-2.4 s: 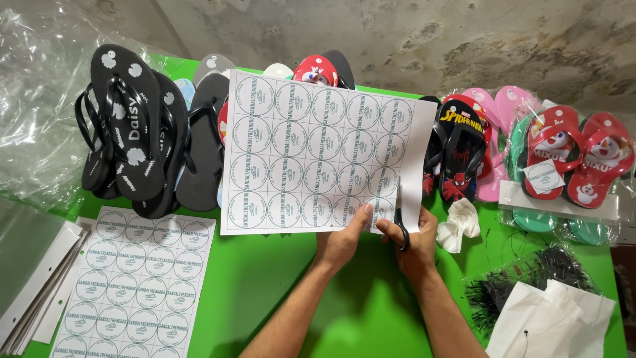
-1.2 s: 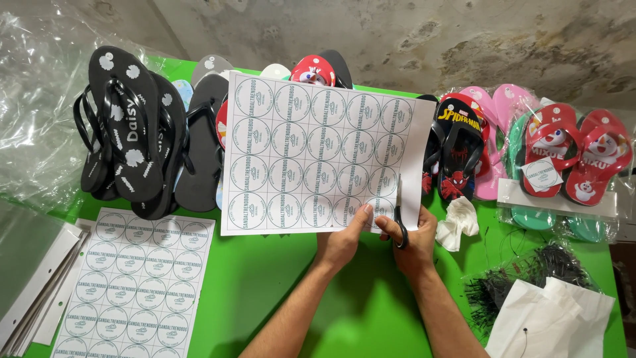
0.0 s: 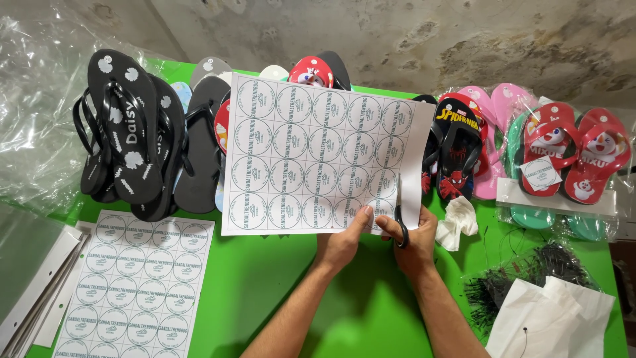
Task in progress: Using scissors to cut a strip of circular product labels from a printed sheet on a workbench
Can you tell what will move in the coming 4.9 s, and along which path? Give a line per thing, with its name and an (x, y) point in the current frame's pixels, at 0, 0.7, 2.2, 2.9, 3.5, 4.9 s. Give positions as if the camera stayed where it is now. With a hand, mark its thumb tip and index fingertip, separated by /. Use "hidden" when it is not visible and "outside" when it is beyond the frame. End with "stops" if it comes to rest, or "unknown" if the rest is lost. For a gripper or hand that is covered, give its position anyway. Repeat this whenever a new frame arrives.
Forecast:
left hand: (371, 206)/(368, 191) (375, 206)/(367, 192) (374, 213)/(375, 199) (375, 214)/(373, 203) (382, 215)/(378, 207) (379, 209)/(370, 196)

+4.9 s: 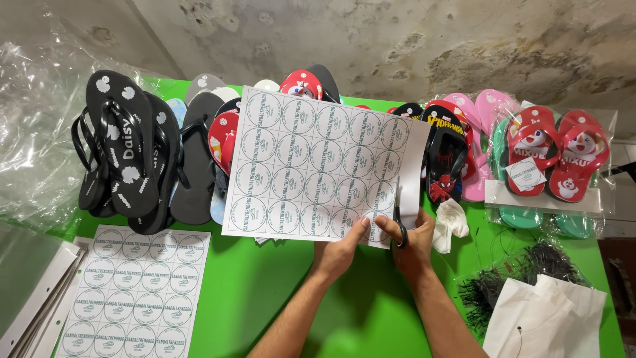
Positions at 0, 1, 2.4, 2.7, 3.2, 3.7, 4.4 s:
right hand: (362, 212)/(386, 212) (363, 213)/(384, 214) (372, 211)/(390, 212) (372, 212)/(391, 214) (375, 214)/(394, 217) (374, 215)/(392, 217) (380, 215)/(397, 214)

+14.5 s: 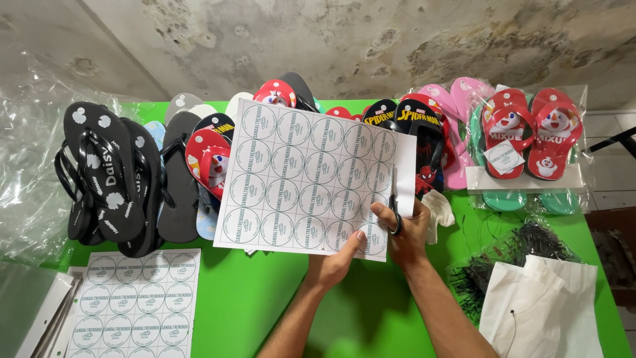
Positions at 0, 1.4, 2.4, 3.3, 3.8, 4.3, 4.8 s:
printed sheet of circular labels: (316, 185) (320, 186) (319, 187) (320, 186) (319, 187) (320, 187) (321, 206)
left hand: (361, 224)/(355, 206) (372, 230)/(358, 215) (367, 229)/(353, 212) (367, 230)/(350, 210) (368, 233)/(351, 211) (369, 237)/(355, 215) (389, 288)/(388, 243)
right hand: (372, 207)/(387, 208) (378, 204)/(391, 201) (373, 202)/(388, 204) (371, 201)/(388, 203) (374, 203)/(390, 205) (376, 201)/(390, 199) (387, 218)/(395, 204)

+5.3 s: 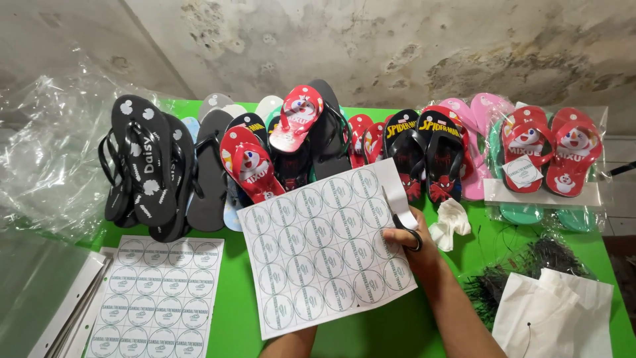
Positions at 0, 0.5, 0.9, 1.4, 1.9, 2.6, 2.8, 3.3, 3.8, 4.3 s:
printed sheet of circular labels: (330, 251) (302, 267) (298, 275) (291, 282) (292, 286) (294, 284) (295, 287) stops
black-handled scissors: (396, 219) (365, 237) (360, 240) (362, 245) (363, 250) stops
left hand: (393, 285)/(388, 245) (316, 258)/(323, 235) (297, 247)/(311, 234) (306, 212)/(331, 218) (295, 196)/(325, 215) (291, 194)/(320, 220) stops
right hand: (374, 237)/(380, 214) (346, 253)/(355, 236) (339, 257)/(351, 238) (348, 262)/(349, 236) (350, 266)/(348, 238) stops

